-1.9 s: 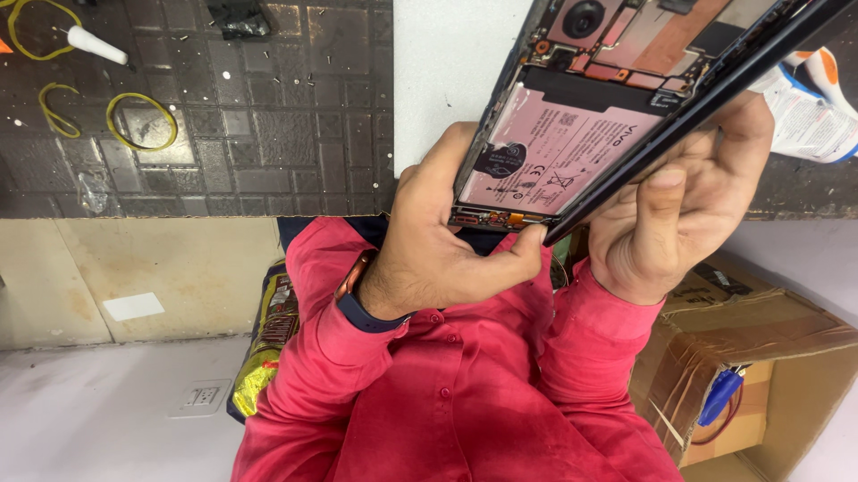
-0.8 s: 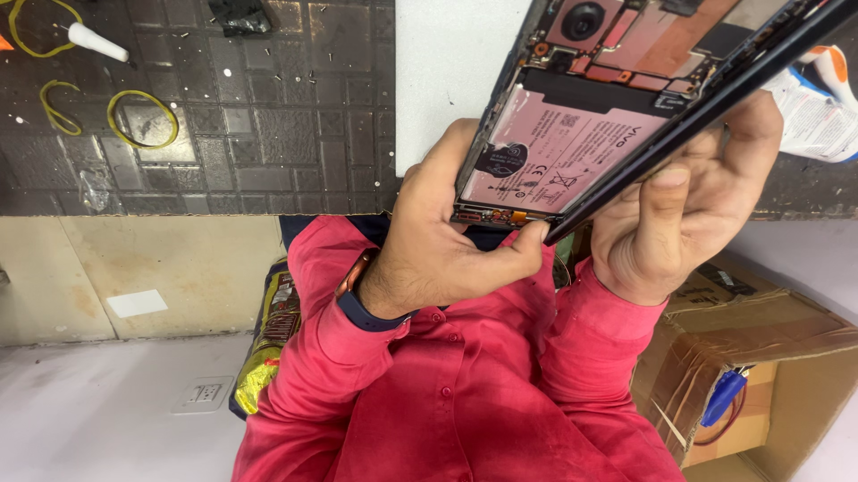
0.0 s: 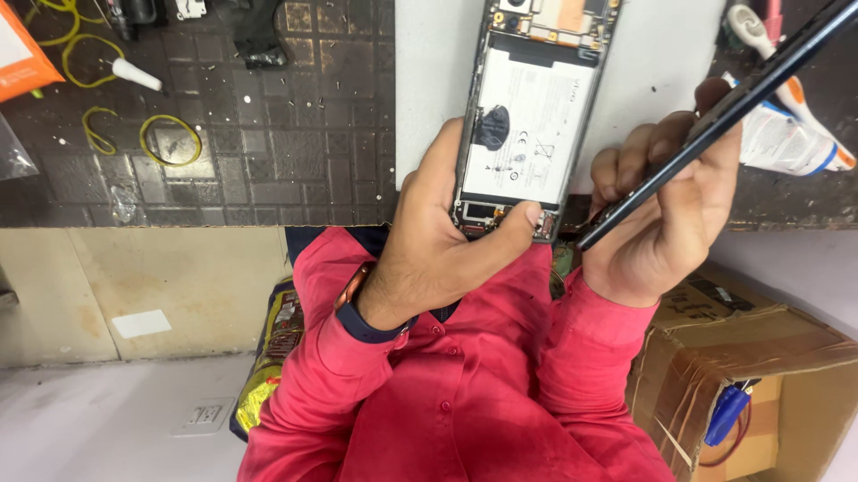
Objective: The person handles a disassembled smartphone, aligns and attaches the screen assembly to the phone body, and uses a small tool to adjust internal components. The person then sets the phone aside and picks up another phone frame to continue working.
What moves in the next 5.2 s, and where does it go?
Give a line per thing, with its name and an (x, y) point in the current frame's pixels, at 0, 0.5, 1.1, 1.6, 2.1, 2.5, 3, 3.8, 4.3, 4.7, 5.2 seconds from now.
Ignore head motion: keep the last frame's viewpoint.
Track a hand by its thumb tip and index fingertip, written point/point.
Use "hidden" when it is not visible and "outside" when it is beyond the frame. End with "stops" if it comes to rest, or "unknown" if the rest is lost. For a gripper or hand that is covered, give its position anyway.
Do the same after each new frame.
opened phone body with white battery: (536, 107) (575, 77) (552, 86) (555, 86) (553, 76) (544, 64) (553, 59) (536, 41) (508, 13) (505, 21) (491, 50)
phone screen assembly with green-patched frame: (717, 127) (774, 117) (750, 118) (740, 117) (731, 110) outside outside hidden hidden hidden outside
left hand: (532, 209)/(514, 145) (548, 145)/(533, 80) (527, 72)/(532, 47) (502, 159)/(512, 31) (506, 141)/(503, 67) (518, 145)/(480, 9) (507, 138)/(471, 22) (472, 48)/outside (428, 36)/outside (420, 44)/(392, 31) (423, 77)/(386, 61)
right hand: (683, 161)/(705, 101) (686, 167)/(715, 98) (683, 167)/(711, 101) (677, 170)/(700, 110) (676, 169)/(716, 103) (829, 173)/outside outside outside unknown

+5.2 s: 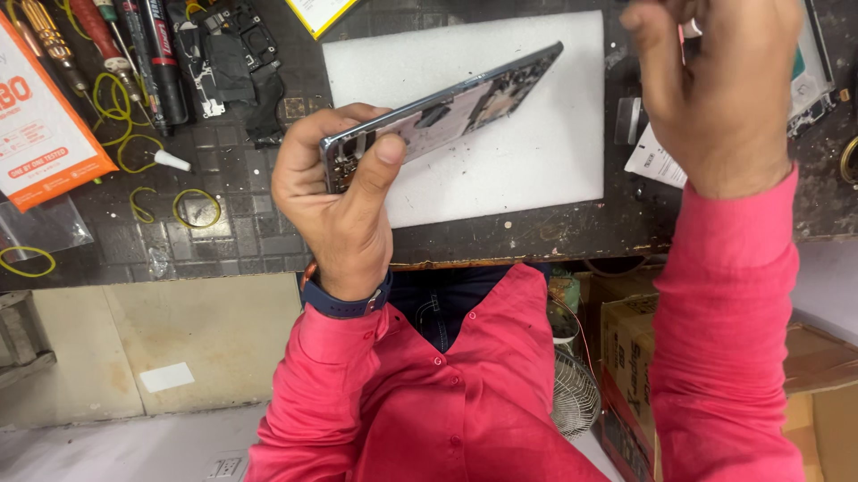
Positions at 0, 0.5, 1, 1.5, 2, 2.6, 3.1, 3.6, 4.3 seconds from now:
opened phone body with white battery: (442, 118) (437, 112) (452, 145) (534, 200) (516, 209) (523, 209) stops
small thin metal tool: hidden (601, 94) (553, 162) (591, 165) (640, 255) (590, 251) (563, 268) (516, 266) hidden
left hand: (394, 144)/(364, 135) (389, 141)/(357, 137) (492, 139)/(476, 96) (535, 219)/(541, 174) (523, 231)/(523, 192) (526, 226)/(526, 188) (530, 225)/(528, 191) (532, 232)/(533, 195) (527, 227)/(528, 191)
right hand: (658, 23)/(668, 24) (596, 101)/(629, 81) (547, 164)/(562, 154) (592, 160)/(603, 149) (638, 235)/(762, 242) (589, 268)/(636, 240) (552, 288)/(600, 266) (523, 270)/(545, 277) (502, 270)/(501, 266)

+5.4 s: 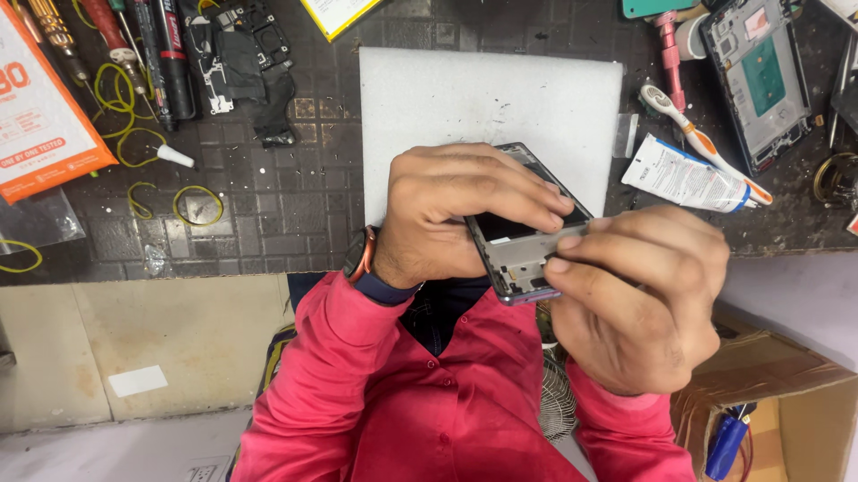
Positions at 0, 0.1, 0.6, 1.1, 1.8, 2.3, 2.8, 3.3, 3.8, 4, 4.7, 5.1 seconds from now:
opened phone body with white battery: (526, 230) (524, 232) (617, 164) (557, 96) (517, 109) (529, 81) (447, 63) (119, 104) outside outside outside outside
left hand: (552, 257)/(551, 219) (552, 254)/(550, 220) (478, 207)/(448, 129) (499, 129)/(455, 28) (472, 110)/(467, 59) (499, 145)/(512, 90) (434, 108)/(439, 21) (211, 152)/(143, 69) outside outside (25, 27)/(52, 46) (0, 30)/(52, 47)
right hand: (555, 243)/(563, 261) (561, 239)/(571, 257) (702, 191)/(730, 171) (633, 155)/(647, 118) (643, 185)/(595, 133) (584, 181)/(570, 134) (564, 178)/(560, 141) (550, 190)/(561, 156) (543, 188)/(553, 159) (544, 186)/(556, 157) (529, 194)/(544, 163) (736, 189)/(774, 174)

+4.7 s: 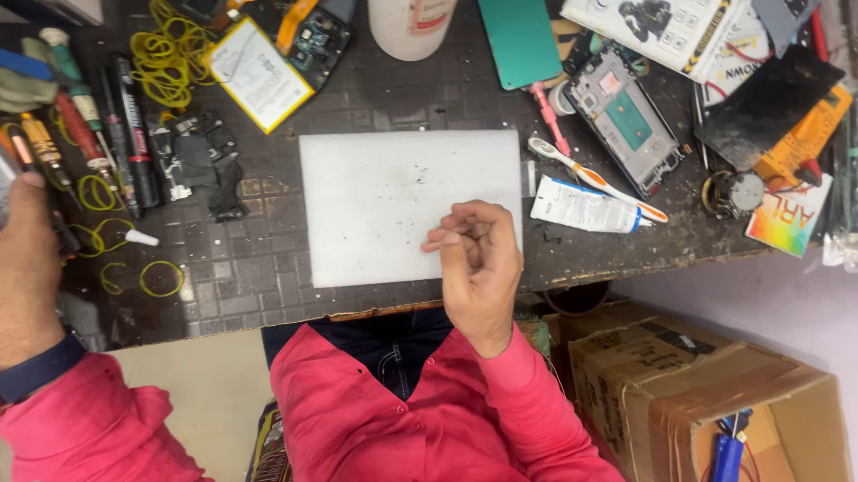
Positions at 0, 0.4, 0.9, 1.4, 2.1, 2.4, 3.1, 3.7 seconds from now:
opened phone body with white battery: (7, 187) (15, 188) (26, 190) outside stops
phone screen assembly with green-patched frame: (623, 118) (623, 118) (628, 115) (644, 99) (497, 158) (356, 217) outside outside
left hand: (32, 174)/(53, 184) (11, 179)/(53, 185) (42, 211)/(36, 251) (49, 267)/(28, 291) (337, 253)/(301, 206) (371, 278)/(343, 223) outside (58, 160)/outside
right hand: (452, 233)/(458, 207) (601, 200)/(621, 185) (615, 177)/(680, 128) (638, 157)/(689, 112) (588, 198)/(476, 196) (375, 294)/(399, 205) (370, 271)/(375, 226) (373, 261)/(377, 227)

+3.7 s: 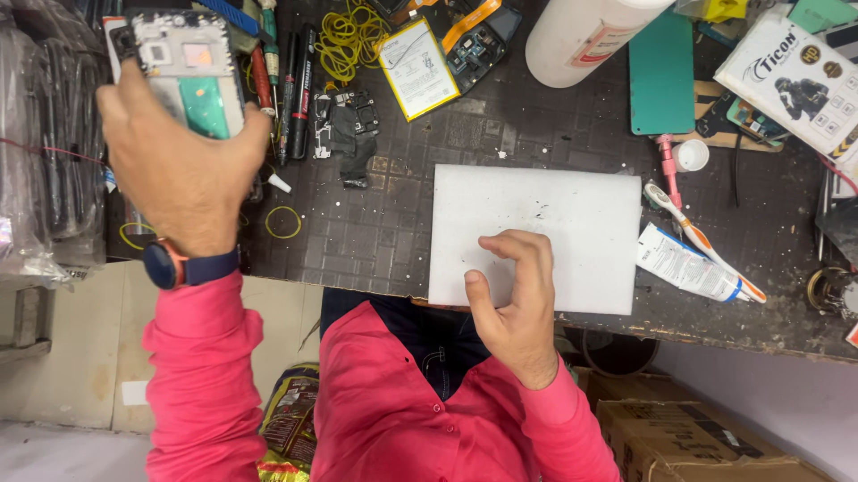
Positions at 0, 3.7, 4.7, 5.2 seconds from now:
white plastic bottle with red label: (590, 37) (590, 37) (571, 57) hidden
left hand: (244, 113)/(129, 61) (426, 95)/(428, 7) (501, 225)/(506, 185) (502, 225)/(506, 187)
right hand: (472, 271)/(488, 241) (513, 260)/(522, 247) (538, 41)/(587, 56) (571, 45)/(576, 71)

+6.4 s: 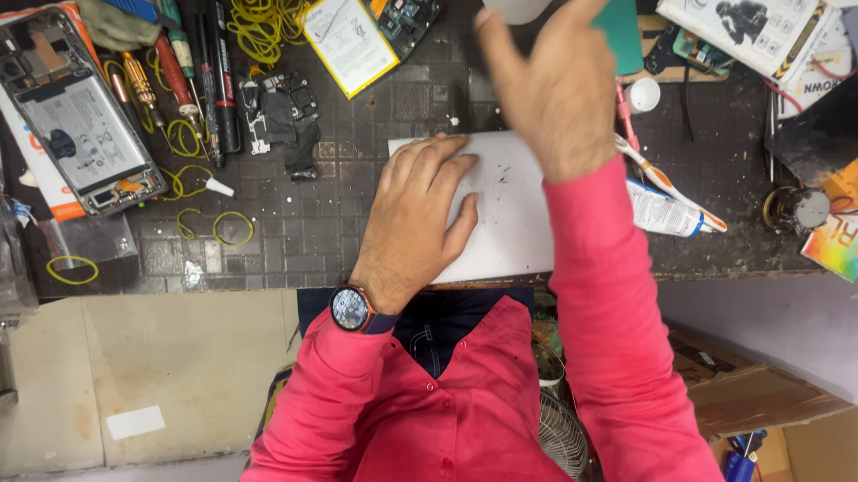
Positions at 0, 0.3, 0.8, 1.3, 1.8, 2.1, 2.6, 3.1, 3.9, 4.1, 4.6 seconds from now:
dark grey phone cover plate: hidden hidden hidden hidden (443, 7) (453, 6) (469, 5) (478, 5) (463, 4) (457, 2) (484, 17)
phone board with orange ribbon and yellow-edged battery: (373, 33) (373, 33) (354, 42) stops
right hand: (486, 15)/(562, 18) (417, 26)/(460, 23) (409, 20)/(424, 28) (428, 42)/(447, 20) (421, 50)/outside (427, 54)/outside (456, 57)/outside (467, 60)/outside (430, 88)/(431, 20) (419, 71)/(423, 8) (508, 213)/(512, 169)

